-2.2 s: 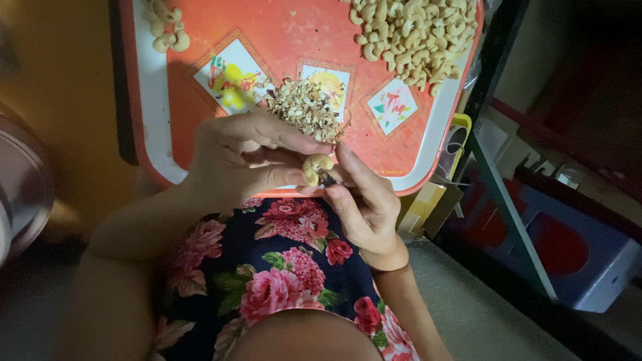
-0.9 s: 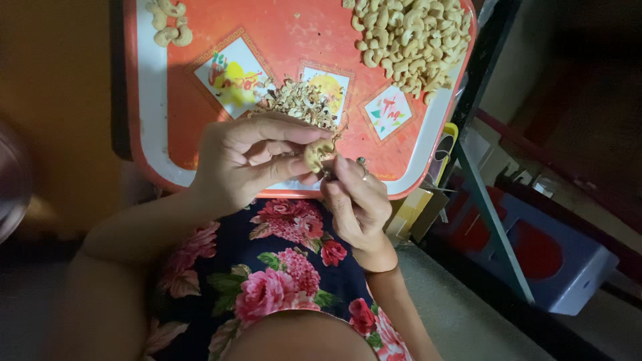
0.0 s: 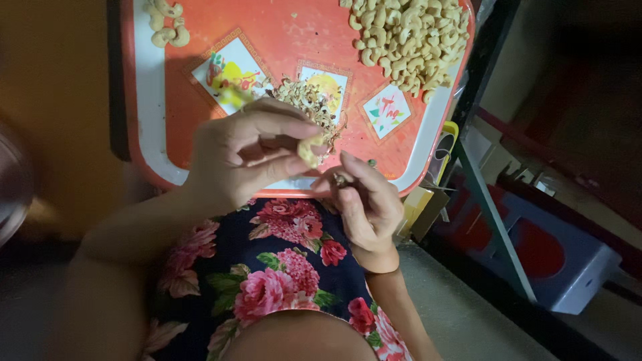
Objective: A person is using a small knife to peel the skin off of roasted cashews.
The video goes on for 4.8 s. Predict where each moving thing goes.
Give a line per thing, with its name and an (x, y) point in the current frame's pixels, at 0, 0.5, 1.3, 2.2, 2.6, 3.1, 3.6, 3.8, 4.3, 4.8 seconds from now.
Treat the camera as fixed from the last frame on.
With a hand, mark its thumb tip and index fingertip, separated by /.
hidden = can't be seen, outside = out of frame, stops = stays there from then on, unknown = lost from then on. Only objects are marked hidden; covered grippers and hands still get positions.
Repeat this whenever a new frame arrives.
small peeling knife: (341, 182) (329, 180) (326, 180) (338, 172) (335, 171) (338, 168) (339, 184) (331, 182) (326, 184) (331, 179)
cashew nut: (309, 151) (317, 169) (316, 171) (323, 156) (324, 159) (329, 155) (315, 158) (318, 161) stops
left hand: (309, 164)/(314, 130) (317, 179)/(322, 155) (318, 184)/(324, 150) (318, 179)/(322, 138) (320, 178)/(320, 144) (325, 172)/(328, 140) (314, 175)/(312, 147) (319, 179)/(314, 152) (320, 165)/(316, 158) (317, 165)/(313, 163)
right hand: (344, 194)/(346, 154) (341, 188)/(338, 167) (335, 189)/(333, 167) (340, 182)/(346, 151) (338, 179)/(342, 154) (344, 178)/(340, 151) (341, 192)/(343, 159) (333, 195)/(335, 162) (335, 188)/(329, 168) (332, 189)/(338, 158)

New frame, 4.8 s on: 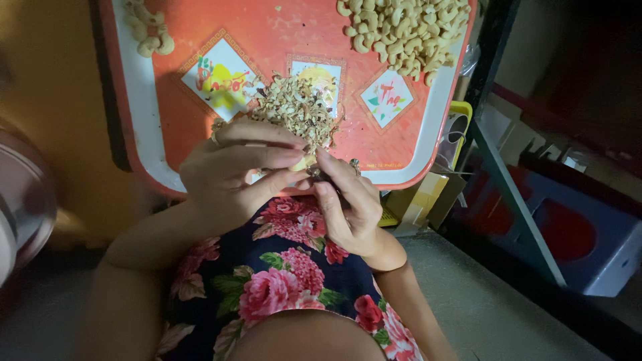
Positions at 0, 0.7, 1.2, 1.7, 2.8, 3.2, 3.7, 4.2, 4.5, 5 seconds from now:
cashew nut: (300, 162) (301, 158) (300, 155) (299, 159) (298, 158) (292, 162) (295, 164) (288, 157) (291, 146) (301, 143)
left hand: (301, 162)/(294, 161) (297, 158)/(290, 160) (301, 163)/(287, 144) (300, 161)/(284, 156) (301, 161)/(286, 153) (303, 169)/(282, 156) (291, 163)/(287, 168) (304, 164)/(267, 148) (289, 153)/(281, 132) (296, 158)/(292, 156)
right hand: (320, 185)/(323, 153) (321, 173)/(320, 148) (334, 174)/(317, 144) (319, 185)/(319, 149) (319, 185)/(319, 147) (316, 186)/(308, 158) (313, 184)/(306, 161) (331, 181)/(324, 146) (329, 189)/(317, 154) (328, 186)/(327, 141)

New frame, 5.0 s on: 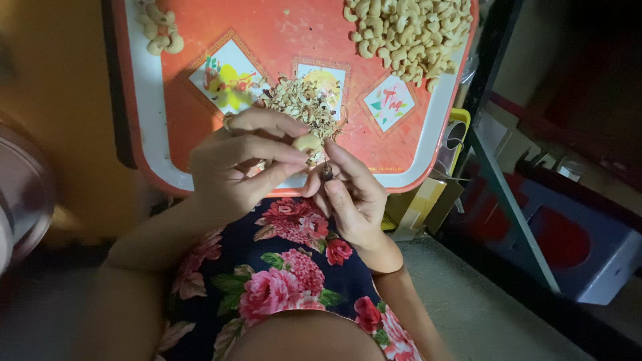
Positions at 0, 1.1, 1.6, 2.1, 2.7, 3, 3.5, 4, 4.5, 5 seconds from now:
small peeling knife: (328, 172) (309, 179) (264, 188) (218, 219) (340, 168) (347, 169) (354, 172) (352, 144) (353, 150) (379, 129)
cashew nut: hidden outside outside outside outside outside outside outside (303, 97) (341, 118)
left hand: (302, 159)/(299, 156) (211, 176)/(208, 155) (176, 48)/(177, 36) (90, 142)/(89, 135) outside outside outside (187, 16)/outside (300, 115)/(319, 83) (308, 113)/(332, 87)
right hand: (332, 186)/(332, 143) (300, 182)/(299, 156) (266, 198)/(264, 171) (243, 221)/(215, 207) (329, 159)/(338, 164) (341, 157)/(338, 146) (353, 159)/(347, 150) (349, 147)/(350, 125) (351, 159)/(355, 122) (336, 127)/(338, 121)

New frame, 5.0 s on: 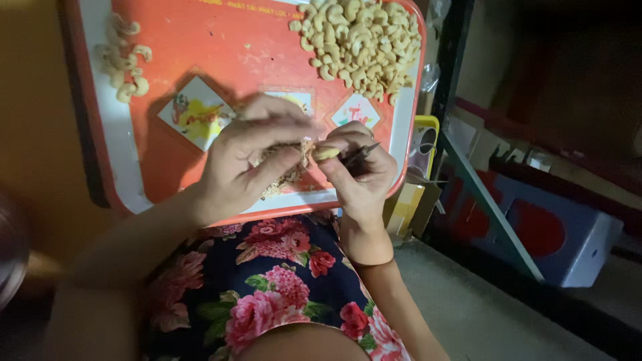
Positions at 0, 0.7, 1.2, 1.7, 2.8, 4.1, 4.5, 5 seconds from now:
small peeling knife: (357, 156) (362, 174) (359, 170) (364, 160) (326, 194) hidden (312, 193) (318, 190)
cashew nut: (326, 153) (332, 176) (332, 166) (326, 158) (305, 176) stops
left hand: (299, 151)/(316, 128) (323, 182)/(334, 164) (324, 176)/(331, 154) (317, 167)/(322, 143) (302, 197)/(312, 160) (309, 197)/(310, 159) (303, 198)/(313, 157) (309, 195)/(314, 158)
right hand: (322, 158)/(323, 152) (328, 180)/(326, 171) (324, 168)/(324, 165) (324, 161)/(322, 154) (326, 199)/(331, 173) (318, 194)/(313, 182) (318, 203)/(320, 182) (320, 197)/(317, 179)

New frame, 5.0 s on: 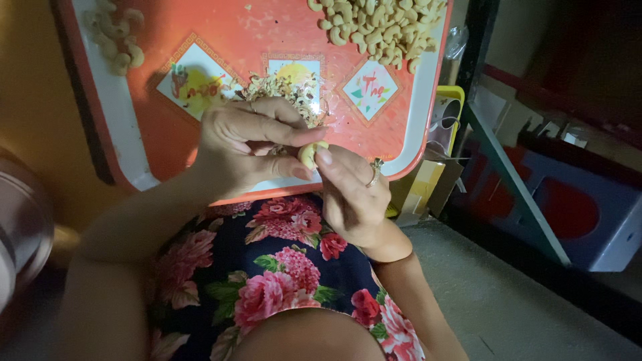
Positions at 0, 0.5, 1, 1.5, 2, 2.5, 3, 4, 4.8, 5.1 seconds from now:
small peeling knife: (326, 167) (332, 163) (330, 165) (328, 163) (333, 159) (338, 155) (343, 151) (310, 147) (319, 147) (320, 147)
cashew nut: (311, 152) (307, 137) (314, 151) (313, 151) (307, 134) (312, 136) (308, 128) (294, 138) (298, 128) (295, 130)
left hand: (316, 173)/(321, 131) (312, 161)/(314, 116) (314, 170)/(326, 128) (313, 169)/(323, 129) (310, 155)/(312, 114) (318, 159)/(313, 116) (307, 146)/(312, 111) (302, 153)/(297, 125) (300, 145)/(298, 114) (305, 138)/(293, 118)
right hand: (329, 174)/(325, 156) (332, 167)/(335, 148) (332, 176)/(337, 145) (330, 176)/(334, 146) (323, 157)/(318, 139) (327, 149)/(327, 135) (342, 163)/(341, 130) (311, 158)/(312, 132) (315, 156)/(321, 124) (317, 149)/(311, 125)

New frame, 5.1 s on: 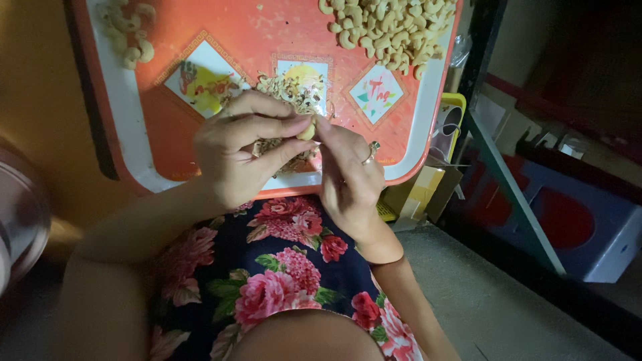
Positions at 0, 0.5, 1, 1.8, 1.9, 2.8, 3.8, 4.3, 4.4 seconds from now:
small peeling knife: (330, 148) (330, 148) (325, 149) (317, 151) (317, 151) (324, 158) (329, 146) (332, 140) (330, 148)
left hand: (316, 139)/(306, 119) (303, 140)/(305, 109) (305, 142)/(294, 117) (294, 132)/(314, 104) (294, 133)/(315, 107) (304, 145)/(312, 113) (302, 139)/(301, 113) (299, 134)/(309, 107) (301, 136)/(316, 107)
right hand: (327, 151)/(323, 126) (325, 156)/(335, 125) (326, 141)/(319, 123) (320, 163)/(327, 130) (322, 161)/(327, 130) (326, 167)/(331, 127) (323, 143)/(322, 122) (335, 151)/(333, 114) (332, 158)/(337, 117)

